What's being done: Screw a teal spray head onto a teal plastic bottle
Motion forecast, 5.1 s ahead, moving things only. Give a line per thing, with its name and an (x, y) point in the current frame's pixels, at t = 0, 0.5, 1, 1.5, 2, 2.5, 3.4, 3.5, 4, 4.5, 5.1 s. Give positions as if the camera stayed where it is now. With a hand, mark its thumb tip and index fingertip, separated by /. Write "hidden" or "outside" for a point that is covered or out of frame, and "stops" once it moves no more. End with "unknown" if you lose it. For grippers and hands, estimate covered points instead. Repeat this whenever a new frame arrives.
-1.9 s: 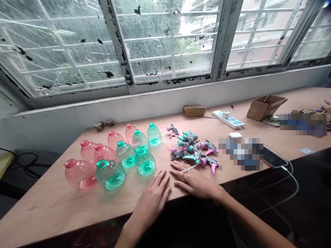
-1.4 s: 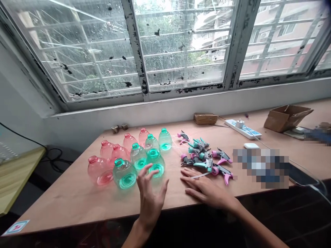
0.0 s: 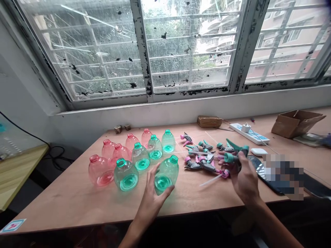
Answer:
teal plastic bottle: (166, 175) (170, 178) (178, 183) (179, 184) (180, 185) (179, 188) (180, 189) (180, 189) (180, 192) (180, 191) (180, 188)
teal and gray spray head: (235, 156) (227, 169) (209, 175) (212, 179) (214, 179) (212, 179) (213, 179) (214, 179) (214, 183) (214, 182) (213, 180)
left hand: (170, 184)/(161, 164) (171, 187)/(161, 167) (177, 195)/(167, 168) (178, 199)/(159, 164) (178, 199)/(163, 167) (178, 199)/(163, 168) (178, 203)/(166, 169) (179, 204)/(165, 168) (180, 206)/(163, 167) (178, 201)/(163, 167) (178, 202)/(165, 169)
right hand: (237, 151)/(227, 151) (230, 160)/(222, 160) (200, 179)/(197, 176) (198, 185)/(199, 180) (199, 184)/(198, 179) (198, 186)/(199, 185) (201, 187)/(199, 183) (201, 187)/(199, 182) (200, 193)/(198, 185) (200, 191)/(198, 184) (201, 187)/(199, 181)

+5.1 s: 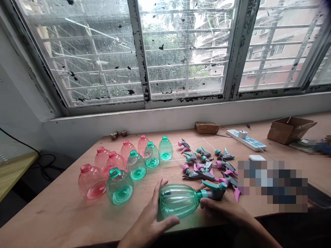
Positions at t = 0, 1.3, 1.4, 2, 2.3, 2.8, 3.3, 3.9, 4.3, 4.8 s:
teal plastic bottle: (178, 200) (179, 202) (179, 202) (180, 196) (181, 194) (180, 198) stops
left hand: (176, 217)/(162, 178) (178, 227)/(163, 179) (176, 221)/(161, 179) (174, 210)/(163, 180) (175, 215)/(162, 177) (176, 221)/(162, 178) (176, 219)/(164, 179) (175, 216)/(162, 178) (174, 216)/(163, 179) (176, 219)/(162, 180)

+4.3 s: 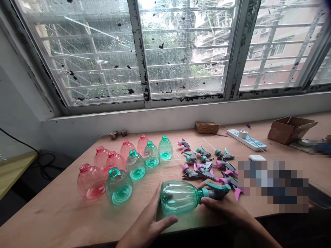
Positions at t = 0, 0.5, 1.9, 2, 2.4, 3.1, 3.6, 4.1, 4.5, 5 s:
left hand: (174, 217)/(162, 179) (175, 219)/(162, 180) (177, 228)/(161, 178) (176, 223)/(162, 179) (175, 222)/(161, 178) (175, 222)/(163, 179) (176, 224)/(161, 179) stops

